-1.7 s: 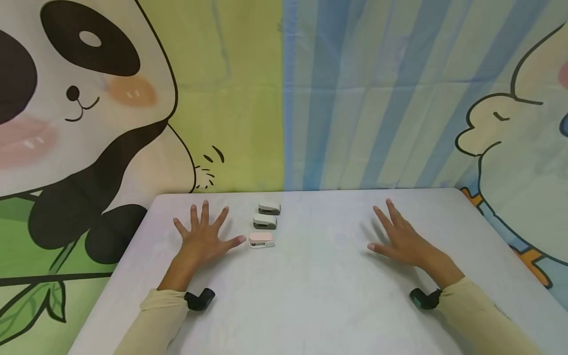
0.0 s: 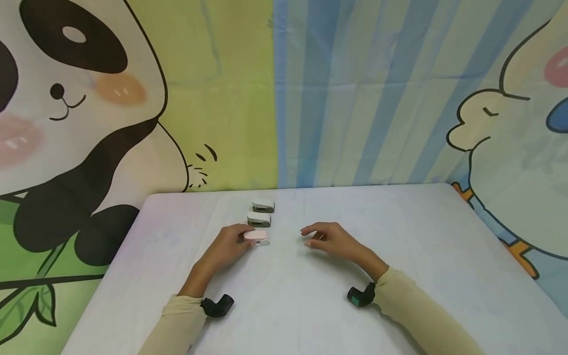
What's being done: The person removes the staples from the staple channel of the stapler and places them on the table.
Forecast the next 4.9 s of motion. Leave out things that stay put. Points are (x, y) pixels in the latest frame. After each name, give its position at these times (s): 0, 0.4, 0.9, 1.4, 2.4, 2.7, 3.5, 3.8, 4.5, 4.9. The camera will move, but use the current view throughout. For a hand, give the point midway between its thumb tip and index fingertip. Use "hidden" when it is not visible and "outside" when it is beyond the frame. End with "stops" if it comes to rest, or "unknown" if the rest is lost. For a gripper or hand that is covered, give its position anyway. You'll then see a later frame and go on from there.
pink mini stapler: (257, 238) (266, 246) (284, 263) (297, 275) (295, 280) (296, 281) (294, 281) (295, 279) (303, 280) (308, 280)
left hand: (252, 238) (262, 247) (279, 264) (291, 278) (288, 287) stops
right hand: (302, 240) (289, 245) (292, 265) (303, 278) (283, 283) (284, 285) (285, 283) (290, 278) (314, 274) (324, 276)

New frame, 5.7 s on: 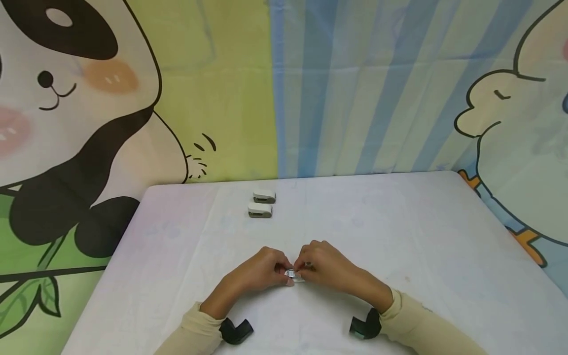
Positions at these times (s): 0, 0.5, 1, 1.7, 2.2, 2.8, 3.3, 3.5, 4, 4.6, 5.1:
pink mini stapler: (296, 275) (294, 275) (293, 274) (292, 274) (293, 274) (293, 274) (295, 274) (299, 274) (304, 272) (308, 270) (309, 270)
small strip of staples: (291, 273) (292, 273) (292, 273) (291, 271) (291, 271) (291, 271) (294, 269) (295, 264) (299, 247) (309, 218) (313, 202)
right hand: (295, 273) (298, 275) (297, 278) (291, 273) (290, 274) (292, 273) (293, 271) (293, 265) (297, 248) (308, 220) (312, 202)

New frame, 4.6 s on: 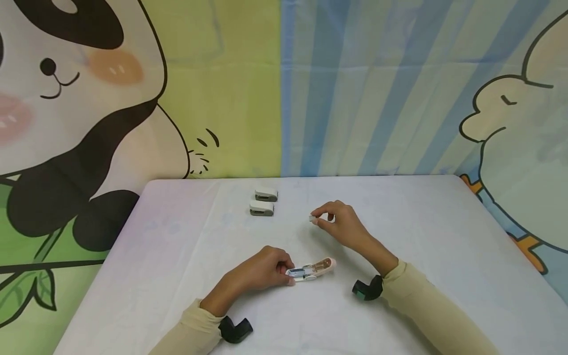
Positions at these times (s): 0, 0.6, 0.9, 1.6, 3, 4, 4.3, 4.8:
small strip of staples: (312, 218) (316, 202) (311, 200) stops
right hand: (310, 220) (315, 201) (310, 199) (308, 201) (315, 213) (321, 263) (321, 267) (321, 268)

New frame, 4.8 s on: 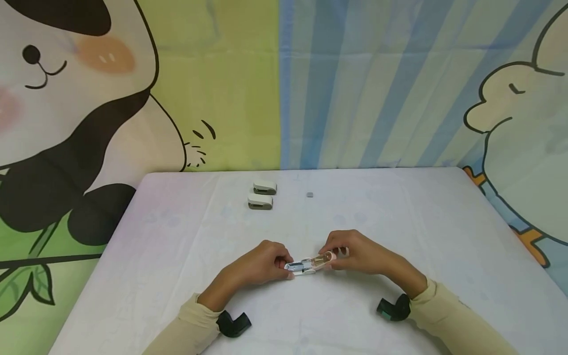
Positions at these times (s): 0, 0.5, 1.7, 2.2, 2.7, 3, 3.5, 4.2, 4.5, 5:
pink mini stapler: (310, 264) (314, 260) (361, 199) (363, 188) (360, 189) stops
left hand: (290, 274) (296, 267) (343, 205) (344, 193) (341, 193) (340, 196) (340, 195) (315, 188) (308, 182) (294, 182)
right hand: (320, 263) (326, 254) (373, 195) (374, 184) (371, 185) (373, 184) (373, 183) (373, 170) (363, 168) (336, 170)

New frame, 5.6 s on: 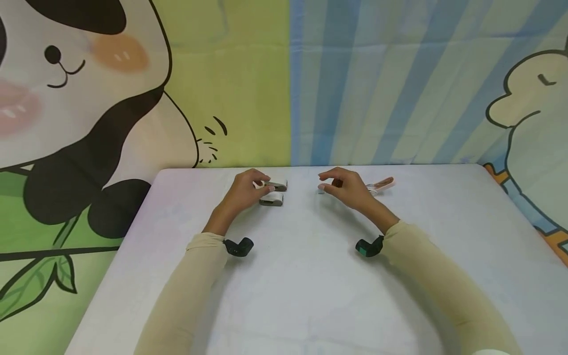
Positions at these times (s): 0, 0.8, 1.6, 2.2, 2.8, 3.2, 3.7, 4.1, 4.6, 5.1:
white and gray mini stapler: (272, 199) (270, 198) (275, 202) (291, 222) (305, 252) (309, 263) (308, 264) (303, 264) (305, 263) (310, 262)
left hand: (269, 185) (260, 199) (267, 207) (282, 226) (295, 257) (301, 269) stops
right hand: (317, 183) (279, 201) (280, 204) (296, 224) (311, 257) (315, 267) (304, 270) (298, 269) (300, 266) (307, 263)

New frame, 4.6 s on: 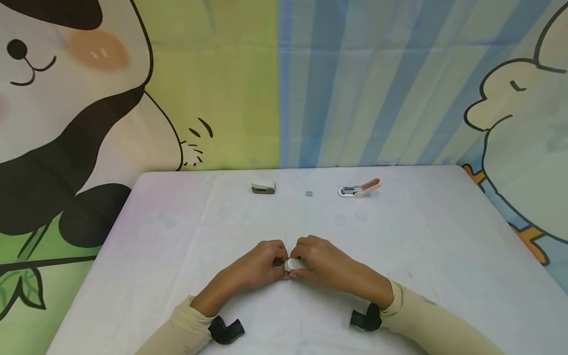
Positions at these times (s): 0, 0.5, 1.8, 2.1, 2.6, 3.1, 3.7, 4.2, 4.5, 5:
white and gray mini stapler: (295, 266) (299, 265) (305, 266) (299, 268) (297, 267) (297, 267) (296, 268) (302, 266) stops
small strip of staples: hidden (290, 267) (291, 267) (291, 267) (291, 266) (290, 266) (290, 267) (300, 263) (306, 248) (310, 226)
right hand: (290, 270) (297, 266) (307, 264) (297, 272) (297, 273) (291, 268) (291, 269) (300, 264) (307, 249) (311, 226)

